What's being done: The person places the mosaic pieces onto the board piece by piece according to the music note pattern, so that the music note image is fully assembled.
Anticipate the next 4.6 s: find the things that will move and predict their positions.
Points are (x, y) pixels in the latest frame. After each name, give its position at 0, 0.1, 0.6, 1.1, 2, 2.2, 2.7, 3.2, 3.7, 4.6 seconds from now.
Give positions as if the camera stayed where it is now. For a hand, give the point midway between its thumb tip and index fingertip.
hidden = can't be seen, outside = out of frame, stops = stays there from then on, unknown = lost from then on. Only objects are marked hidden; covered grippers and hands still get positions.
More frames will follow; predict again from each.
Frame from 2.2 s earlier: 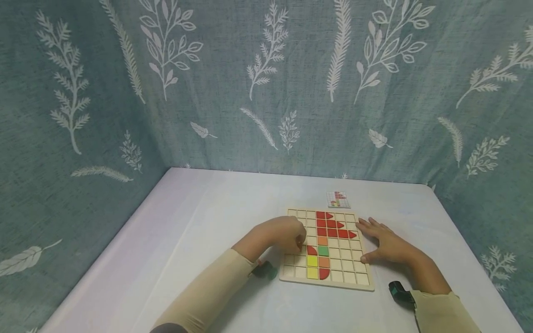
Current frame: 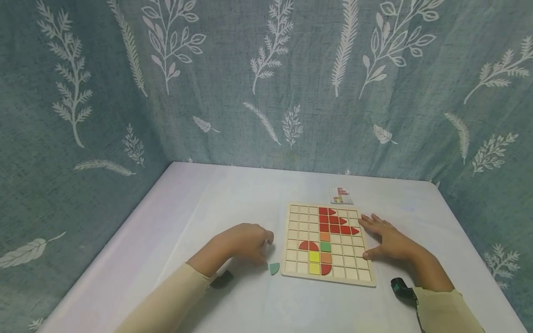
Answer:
orange square mosaic piece: hidden hidden (264, 249) (293, 252) (303, 256) stops
green quarter-circle mosaic piece: (274, 268) (274, 268) (274, 268) (274, 268) (274, 268) (274, 268) (274, 268) (274, 268) (274, 262) (275, 252)
left hand: (261, 253) (257, 256) (259, 250) (286, 253) (297, 259) (298, 258) (297, 257) (286, 252) (264, 263) (269, 256)

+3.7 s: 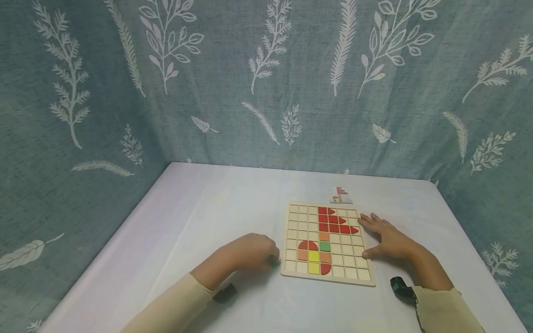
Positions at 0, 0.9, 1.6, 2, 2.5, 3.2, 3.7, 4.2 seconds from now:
green quarter-circle mosaic piece: (273, 262) (274, 252) (297, 265) (305, 266) (305, 265) (301, 266) (304, 267) hidden
left hand: (263, 263) (268, 256) (291, 265) (296, 267) (300, 268) (294, 264) (296, 261) (307, 263)

